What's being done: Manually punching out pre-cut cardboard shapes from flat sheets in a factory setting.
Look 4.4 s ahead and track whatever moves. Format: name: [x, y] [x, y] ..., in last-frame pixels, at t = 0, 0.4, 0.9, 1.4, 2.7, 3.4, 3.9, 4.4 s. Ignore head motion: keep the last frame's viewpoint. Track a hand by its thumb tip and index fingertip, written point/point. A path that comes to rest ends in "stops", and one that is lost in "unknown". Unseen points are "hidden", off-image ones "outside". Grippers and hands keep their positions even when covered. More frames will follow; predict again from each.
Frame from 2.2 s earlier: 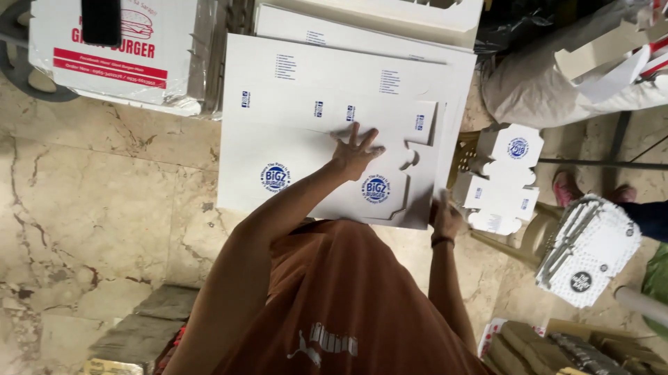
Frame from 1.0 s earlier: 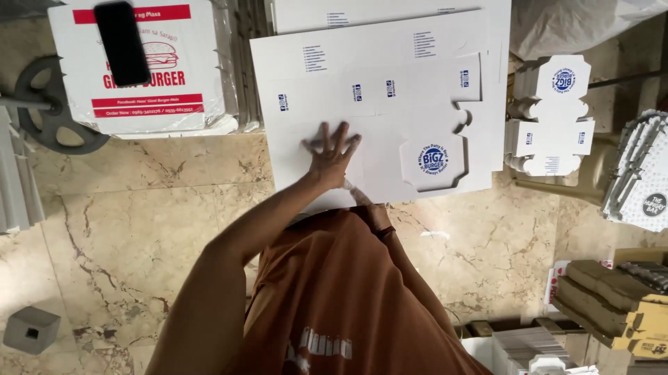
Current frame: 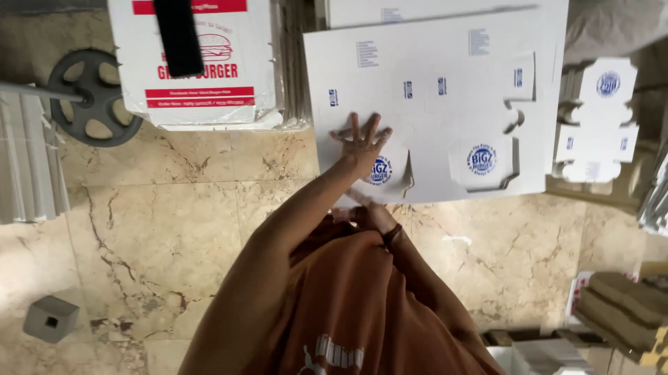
white die-cut cardboard sheets with blue logos: [428, 108] [433, 106] [442, 104] [446, 105] [453, 109] [447, 103] [454, 100] [457, 97]
left hand: [367, 169]/[388, 128] [319, 161]/[323, 163] [344, 160]/[353, 166] [343, 148]/[352, 154] [333, 140]/[341, 152] [337, 144]/[349, 151] [336, 137]/[335, 138] [375, 110]/[374, 113]
right hand: [342, 193]/[338, 186] [356, 219]/[353, 211] [351, 128]/[362, 148] [348, 132]/[356, 142] [361, 135]/[372, 150] [352, 137]/[367, 147] [356, 131]/[367, 145] [343, 90]/[356, 92]

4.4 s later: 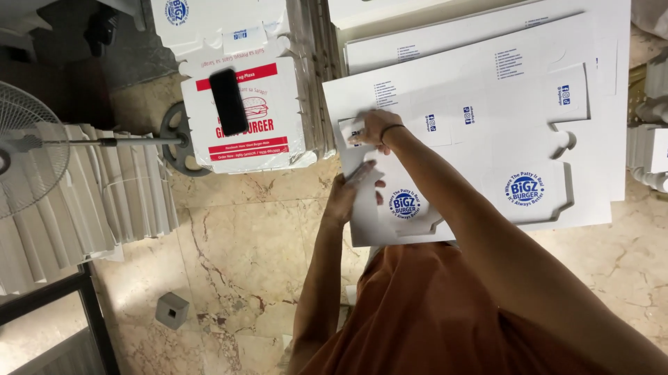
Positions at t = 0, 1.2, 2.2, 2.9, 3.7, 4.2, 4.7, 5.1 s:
white die-cut cardboard sheets with blue logos: [464, 138] [452, 150] [459, 141] [464, 138] [450, 140] [450, 135] [449, 140] [454, 135]
left hand: [372, 164]/[376, 164] [349, 239]/[335, 225] [425, 168]/[395, 128] [422, 166]/[394, 128] [460, 177]/[443, 185] [453, 188]/[460, 175] [458, 192]/[456, 185] [457, 194]/[470, 176]
right hand: [353, 140]/[368, 138] [462, 184]/[484, 205] [455, 180]/[465, 188] [464, 177]/[475, 194] [485, 157]/[495, 171] [481, 150]/[498, 164] [481, 149]/[502, 162] [486, 153]/[485, 142]

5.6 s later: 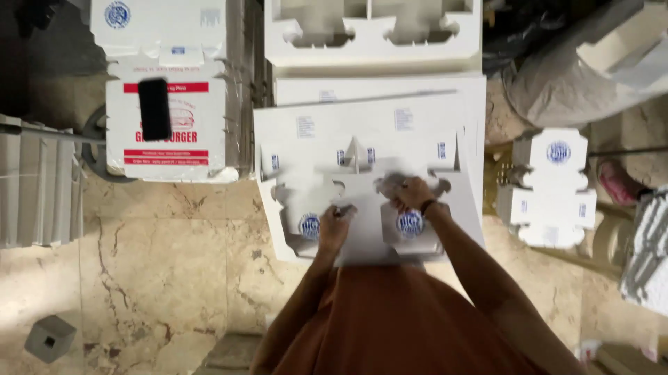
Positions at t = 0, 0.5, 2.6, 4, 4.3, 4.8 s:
white die-cut cardboard sheets with blue logos: [360, 175] [359, 170] [394, 152] [375, 153] [376, 154] [367, 153]
left hand: [357, 203]/[345, 203] [352, 142]/[346, 114] [364, 246]/[362, 243] [258, 266]/[261, 253] [254, 246]/[256, 233] [320, 197]/[315, 182]
right hand: [391, 186]/[399, 195] [409, 244]/[406, 270] [411, 98]/[423, 64] [480, 234]/[493, 230] [495, 231]/[503, 228] [471, 205]/[479, 206]

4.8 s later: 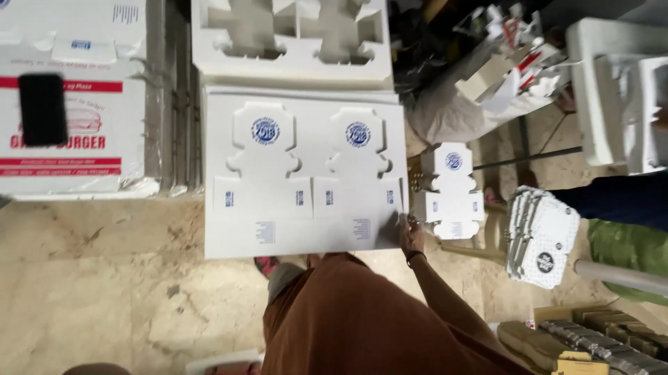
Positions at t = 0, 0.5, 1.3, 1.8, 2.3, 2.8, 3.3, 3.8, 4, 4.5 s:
left hand: [274, 207]/[269, 193] [207, 224]/[188, 214] [230, 256]/[208, 245] [358, 211]/[345, 183] [392, 207]/[369, 168] [390, 220]/[377, 186] [392, 224]/[378, 187] [381, 220]/[375, 190] [350, 228]/[368, 213] [329, 223]/[361, 225]
right hand: [403, 214]/[408, 215] [399, 233]/[397, 241] [402, 232]/[400, 231] [402, 228]/[398, 231] [399, 222]/[397, 242] [404, 225]/[395, 231] [401, 227]/[400, 248] [409, 228]/[401, 240] [386, 242]/[383, 239] [353, 229]/[362, 231]

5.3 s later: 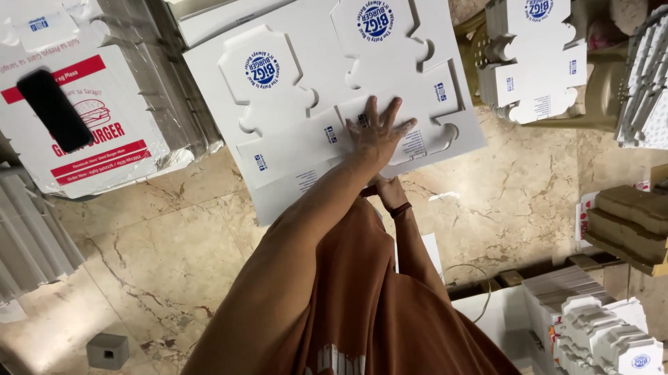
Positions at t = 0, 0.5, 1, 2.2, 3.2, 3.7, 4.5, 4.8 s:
white die-cut cardboard sheets with blue logos: [334, 92] [338, 97] [341, 99] [340, 99] [334, 105] [336, 104] [322, 101] [331, 90]
left hand: [380, 143]/[415, 122] [381, 121]/[393, 96] [340, 153]/[307, 114] [336, 171]/[316, 133] [282, 188]/[304, 154] [287, 182]/[307, 150] [246, 164]/[213, 145] [252, 130]/[218, 127]
right hand: [369, 179]/[368, 168] [366, 169]/[363, 164] [358, 177]/[363, 165] [350, 183]/[356, 171] [262, 221]/[280, 209] [255, 217]/[273, 203] [445, 119]/[444, 109] [430, 37]/[458, 24]

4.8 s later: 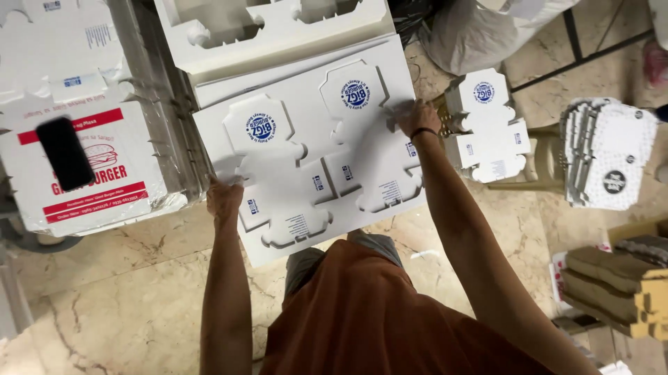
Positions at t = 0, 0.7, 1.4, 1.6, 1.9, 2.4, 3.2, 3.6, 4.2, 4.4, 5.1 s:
white die-cut cardboard sheets with blue logos: [315, 148] [329, 149] [326, 150] [326, 149] [323, 141] [320, 137] [317, 130] [319, 130] [318, 110] [308, 74] outside
left hand: [242, 178]/[211, 175] [245, 178]/[210, 157] [247, 179]/[227, 147] [245, 177]/[229, 144] [237, 170]/[222, 135] [232, 155]/[202, 132] [228, 145]/[202, 135] [227, 155]/[216, 148] [215, 133]/[184, 114] [195, 111]/[151, 85] outside
right hand: [396, 112]/[418, 104] [382, 109]/[405, 82] [387, 113]/[399, 90] [401, 109]/[407, 82] [422, 93]/[426, 64] [398, 111]/[417, 82] [396, 97]/[420, 72] [398, 98]/[417, 83] [424, 68]/[437, 45] [428, 30]/[451, 8] outside

